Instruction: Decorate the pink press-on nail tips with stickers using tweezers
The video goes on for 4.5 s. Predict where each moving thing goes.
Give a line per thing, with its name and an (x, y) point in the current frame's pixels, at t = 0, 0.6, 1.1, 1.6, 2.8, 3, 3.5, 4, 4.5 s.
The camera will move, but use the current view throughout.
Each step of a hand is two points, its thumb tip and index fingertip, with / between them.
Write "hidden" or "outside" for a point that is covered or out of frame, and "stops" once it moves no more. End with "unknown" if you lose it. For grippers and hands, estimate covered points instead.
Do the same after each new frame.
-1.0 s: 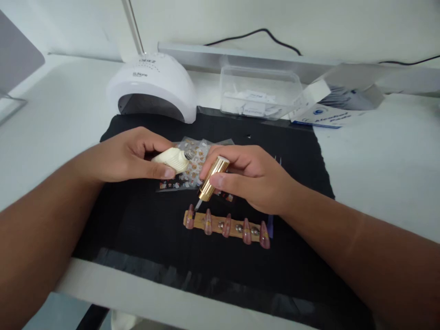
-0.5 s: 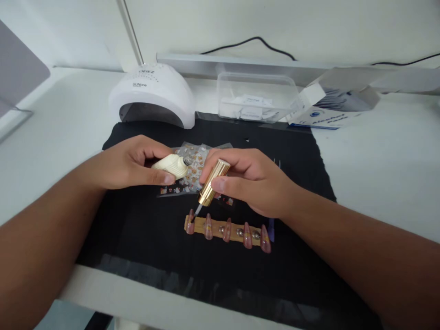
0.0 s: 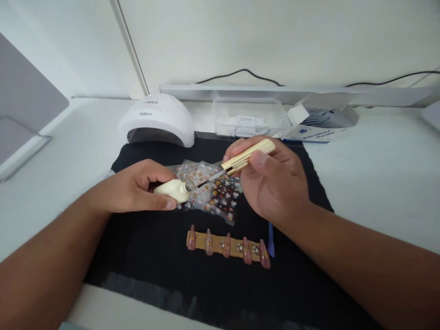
cream nail polish bottle: (173, 191) (176, 196) (173, 193) (169, 181) (170, 183) (170, 183) (171, 183) (171, 184) (172, 188)
gold polish cap with brush: (246, 158) (226, 173) (241, 157) (209, 209) (206, 201) (206, 203) (206, 200) (205, 200) (239, 156)
left hand: (179, 205)/(164, 205) (183, 210)/(163, 208) (178, 207)/(168, 207) (175, 192)/(170, 195) (175, 197)/(172, 198) (175, 197)/(172, 199) (175, 196)/(172, 198) (176, 197)/(173, 200) (178, 200)/(169, 203)
right hand: (247, 147)/(238, 153) (221, 172)/(214, 171) (236, 144)/(230, 156) (200, 210)/(202, 214) (199, 199)/(202, 206) (198, 199)/(201, 207) (199, 198)/(203, 205) (198, 196)/(200, 201) (239, 146)/(229, 155)

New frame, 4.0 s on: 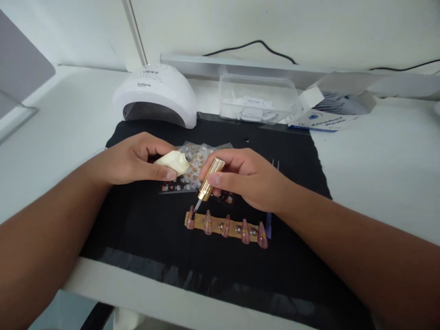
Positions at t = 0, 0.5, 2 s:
cream nail polish bottle: (173, 163) (175, 168) (178, 173)
gold polish cap with brush: (210, 181) (253, 133) (251, 134)
left hand: (178, 177)/(175, 180) (181, 180)/(171, 183) (184, 188)/(167, 187)
right hand: (203, 176)/(205, 182) (255, 120)/(240, 132) (244, 124)/(239, 134)

